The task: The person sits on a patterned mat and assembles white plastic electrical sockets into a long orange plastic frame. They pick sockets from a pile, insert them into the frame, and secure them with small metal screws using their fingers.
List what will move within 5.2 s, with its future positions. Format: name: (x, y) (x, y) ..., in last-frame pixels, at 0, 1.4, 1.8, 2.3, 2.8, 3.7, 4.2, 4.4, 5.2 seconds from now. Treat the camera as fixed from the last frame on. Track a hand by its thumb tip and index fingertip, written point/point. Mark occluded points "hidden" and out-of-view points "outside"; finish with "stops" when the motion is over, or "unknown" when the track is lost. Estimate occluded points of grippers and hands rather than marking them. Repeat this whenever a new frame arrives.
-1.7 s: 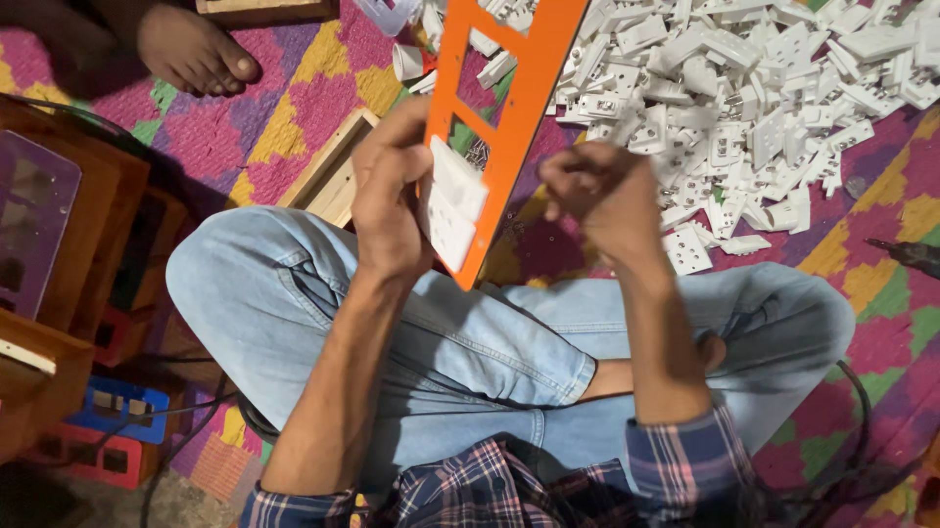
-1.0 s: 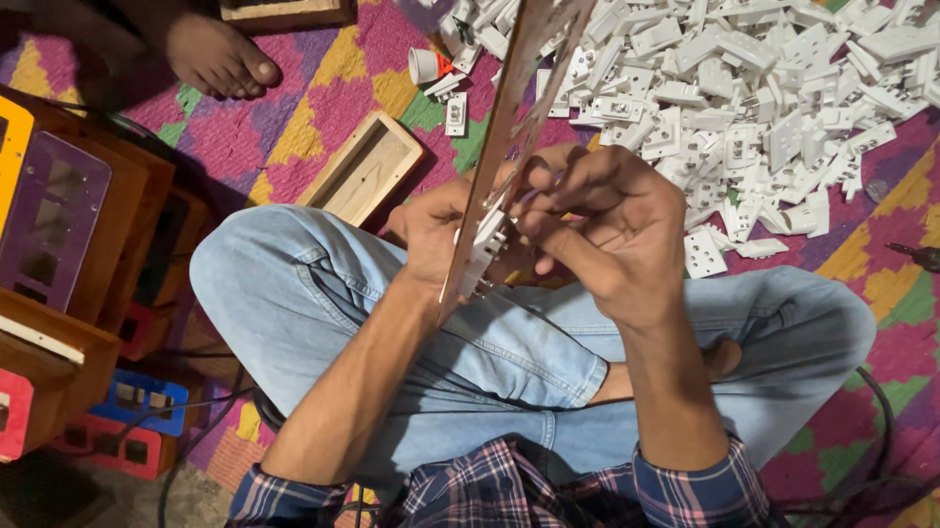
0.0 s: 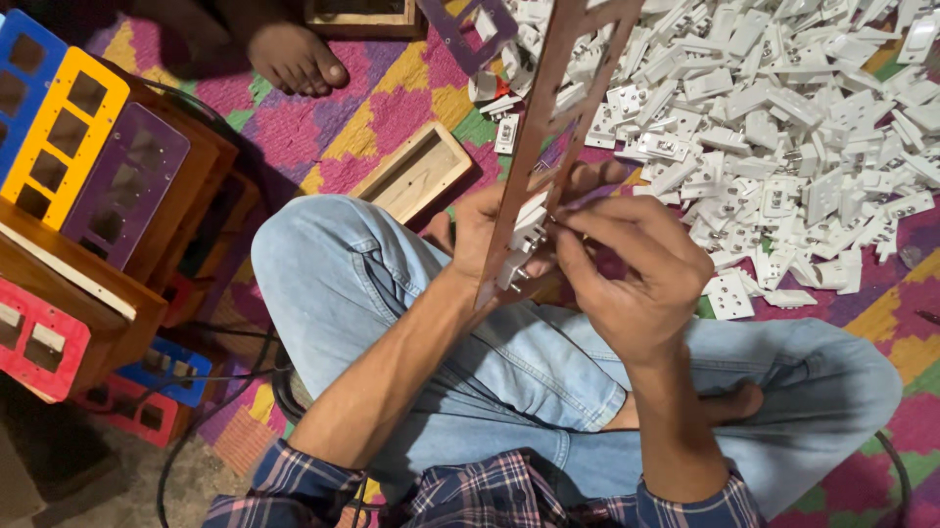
long orange plastic frame: (551, 117) (557, 130) (555, 126) (571, 128) (572, 121) (588, 123) (589, 118) (561, 107) (573, 137)
left hand: (531, 174)/(594, 174) (528, 185)/(589, 179) (531, 184)/(592, 179) (534, 188)/(589, 178) (534, 189)/(585, 184) (535, 195)/(565, 208) (538, 191)/(592, 176) (530, 198)/(581, 165) (530, 178)/(569, 157)
right hand: (563, 228)/(573, 210) (570, 232)/(581, 218) (566, 230)/(578, 214) (571, 231)/(588, 208) (568, 234)/(621, 186) (585, 222)/(622, 179) (581, 218)/(604, 185) (561, 226)/(568, 206) (566, 248)/(566, 249)

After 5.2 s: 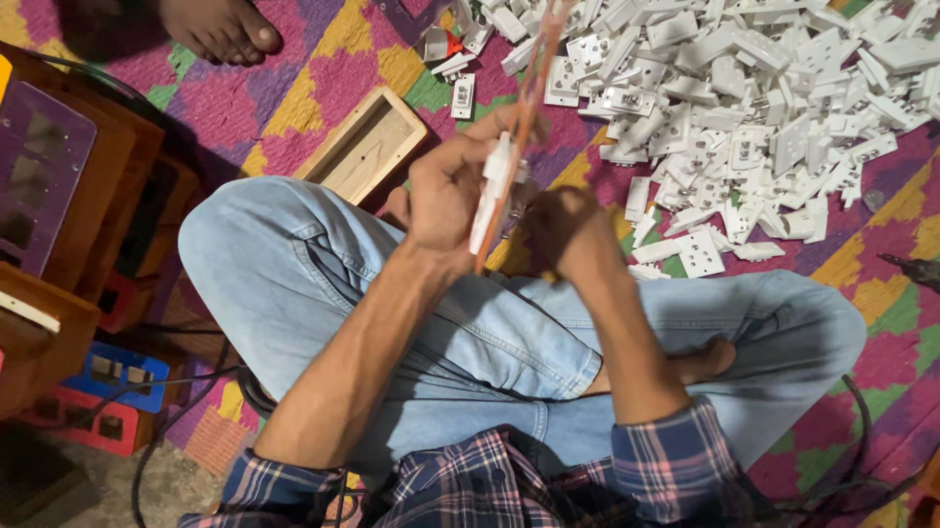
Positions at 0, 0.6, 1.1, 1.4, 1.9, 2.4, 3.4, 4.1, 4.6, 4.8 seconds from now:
long orange plastic frame: (530, 95) (518, 66) (545, 80) (548, 65) (535, 56) (520, 56) (530, 52) (574, 37) (600, 43) (686, 31)
white rocker switch: hidden hidden hidden hidden hidden hidden (663, 117) (715, 104) (632, 124) (644, 164)
left hand: (488, 144)/(529, 118) (491, 149)/(557, 131) (513, 175)/(547, 155) (512, 165)/(547, 139) (501, 149)/(554, 124) (506, 161)/(559, 131) (508, 121)/(536, 117) (554, 142)/(536, 86) (562, 158)/(548, 94) (581, 193)/(583, 123)
right hand: (534, 216)/(534, 217) (559, 193)/(564, 178) (550, 190)/(572, 170) (540, 193)/(547, 170) (524, 198)/(534, 181) (521, 204)/(527, 175) (626, 134)/(663, 104) (736, 122)/(740, 128) (670, 136)/(671, 131) (679, 168)/(688, 161)

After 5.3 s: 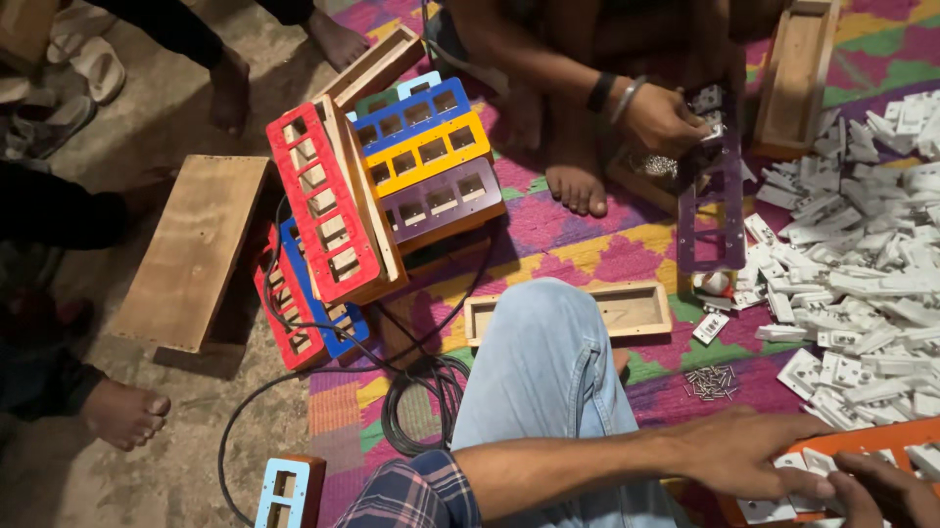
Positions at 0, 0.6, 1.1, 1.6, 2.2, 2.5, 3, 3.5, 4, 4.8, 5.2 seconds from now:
long orange plastic frame: (889, 444) outside (813, 338) (856, 341) (859, 352) (891, 373) (919, 417) (908, 418) (793, 325) (796, 365) (818, 381)
white rocker switch: (822, 466) (799, 446) (782, 353) (792, 384) (794, 391) (820, 409) (822, 430) (818, 429) (770, 334) (750, 411) (757, 430)
left hand: (827, 495)/(834, 443) (803, 456)/(812, 425) (773, 352)/(776, 336) (792, 370)/(793, 367) (800, 380)/(785, 373) (791, 387)/(807, 371) (791, 412)/(821, 396) (785, 409)/(815, 393) (738, 317)/(761, 312) (752, 383)/(818, 402) (765, 399)/(830, 439)
right hand: (840, 475)/(844, 466) (833, 479)/(839, 452) (723, 424)/(729, 405) (700, 402)/(700, 387) (913, 481)/(939, 477) (915, 476)/(932, 472) (826, 441)/(850, 441) (800, 421)/(821, 423) (681, 443)/(688, 426) (800, 461)/(832, 468) (795, 462)/(842, 481)

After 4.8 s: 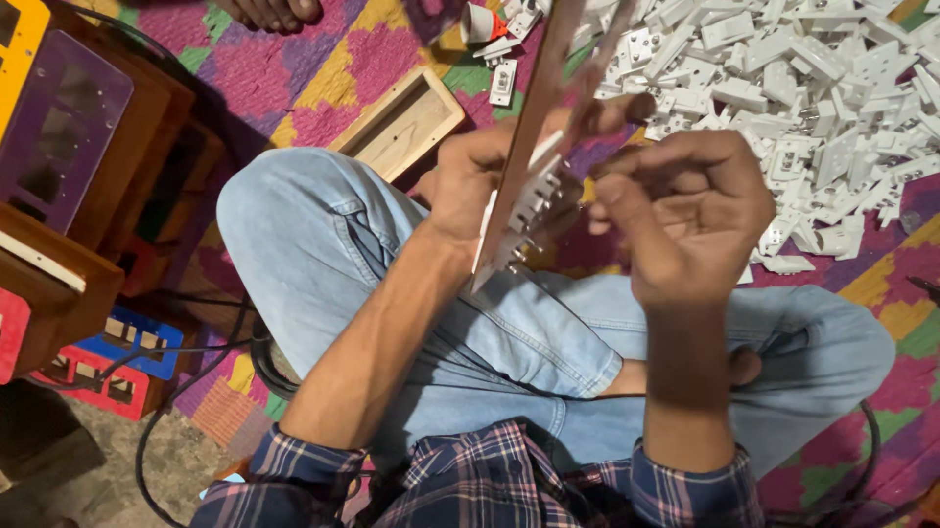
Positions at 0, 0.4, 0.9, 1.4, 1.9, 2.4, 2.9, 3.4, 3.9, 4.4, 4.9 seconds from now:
long orange plastic frame: (566, 81) (591, 86) (598, 70) (535, 77) (534, 80) (606, 23) (610, 36) (657, 57) (493, 76) (500, 21) outside
white rocker switch: (548, 164) (561, 181) (554, 178) (525, 176) (527, 157) (587, 180) (588, 176) (607, 200) (492, 97) (510, 121) (549, 152)
white five-pin socket: hidden hidden hidden hidden hidden (832, 160) (850, 174) (629, 154) (480, 41) (505, 62) (553, 98)
left hand: (530, 135)/(606, 108) (550, 144)/(628, 142) (541, 151)/(614, 135) (516, 118)/(596, 115) (518, 131)/(568, 113) (582, 146)/(582, 111) (591, 154)/(593, 95) (588, 176)/(617, 119) (449, 66)/(463, 11) (468, 80)/(488, 26) (520, 115)/(534, 51)
right hand: (612, 184)/(640, 171) (601, 193)/(648, 182) (592, 194)/(597, 173) (554, 199)/(584, 160) (579, 189)/(592, 172) (803, 172)/(844, 137) (857, 183)/(882, 182) (661, 153)/(672, 139) (589, 197)/(586, 172) (536, 154)/(540, 158) (568, 162)/(567, 162)

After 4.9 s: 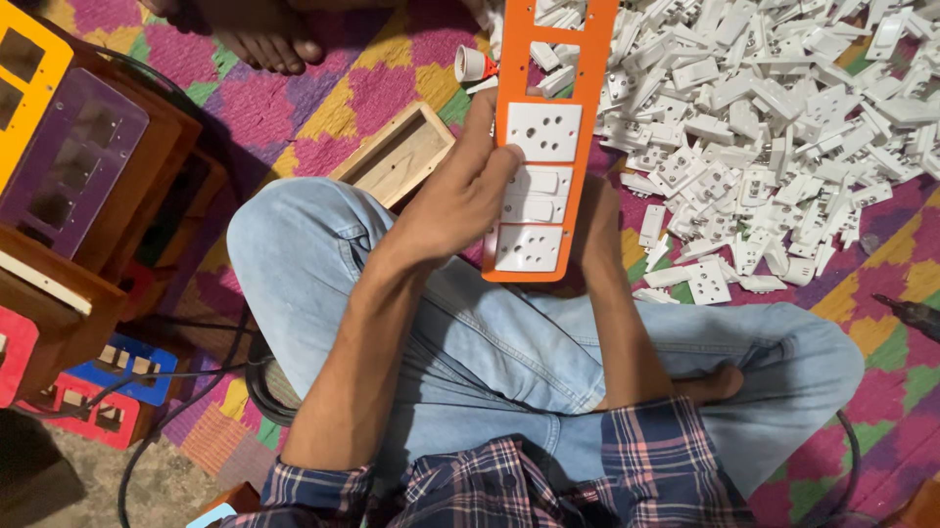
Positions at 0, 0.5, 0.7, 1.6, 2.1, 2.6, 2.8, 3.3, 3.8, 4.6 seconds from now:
long orange plastic frame: (554, 41) (514, 78) (515, 78) (593, 72) (622, 93) (625, 99) (624, 94) (589, 106) (620, 152) (601, 140)
white rocker switch: (539, 180) (508, 161) (510, 161) (557, 194) (565, 210) (565, 213) (567, 209) (555, 191) (552, 248) (548, 261)
white five-pin socket: (542, 132) (510, 114) (512, 114) (566, 151) (580, 165) (580, 167) (587, 170) (570, 146) (577, 205) (563, 232)
left hand: (512, 147)/(524, 91) (486, 132)/(493, 68) (487, 132)/(493, 71) (542, 167)/(552, 111) (557, 180)/(571, 136) (557, 184)/(567, 155) (556, 172)/(569, 133) (533, 144)/(548, 103) (561, 191)/(619, 166) (556, 187)/(607, 196)
right hand: (555, 190)/(554, 190) (555, 176)/(549, 167) (583, 170)/(587, 177) (615, 160)/(617, 142) (572, 166)/(570, 162) (560, 168)/(572, 165) (587, 168)/(622, 162) (596, 265)/(603, 261) (622, 228)/(619, 213) (591, 235)/(587, 217)

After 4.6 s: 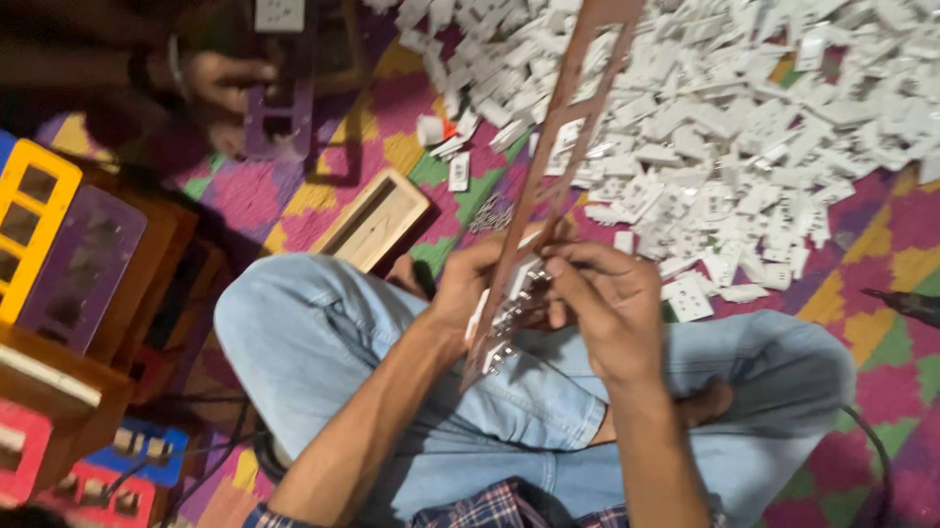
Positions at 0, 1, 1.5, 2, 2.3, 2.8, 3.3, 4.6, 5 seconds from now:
long orange plastic frame: (549, 183) (499, 182) (461, 170) (419, 193) (404, 165) (383, 164) (329, 134) (346, 144) (328, 144)
white rocker switch: (519, 301) (491, 293) (472, 287) (447, 276) (448, 274) (442, 265) hidden (416, 247) (405, 246)
white five-pin socket: (529, 271) (497, 261) (474, 248) (440, 240) (437, 239) (426, 231) hidden (394, 213) (382, 210)
pile of white sockets and switches: (712, 117) (712, 117) (712, 117) (700, 39) (678, 58) (646, 16) (638, 39) outside (661, 35)
left hand: (514, 231)/(566, 232) (482, 231)/(533, 219) (463, 217)/(509, 199) (431, 211)/(459, 201) (429, 239)/(480, 210) (395, 232)/(444, 199) (390, 215)/(435, 188) (384, 229)/(431, 197) (363, 204)/(409, 164)
right hand: (554, 271)/(548, 255) (516, 277)/(528, 248) (594, 263)/(603, 249) (925, 112)/outside (894, 119)/(921, 114) outside outside outside (846, 35)/(852, 8)

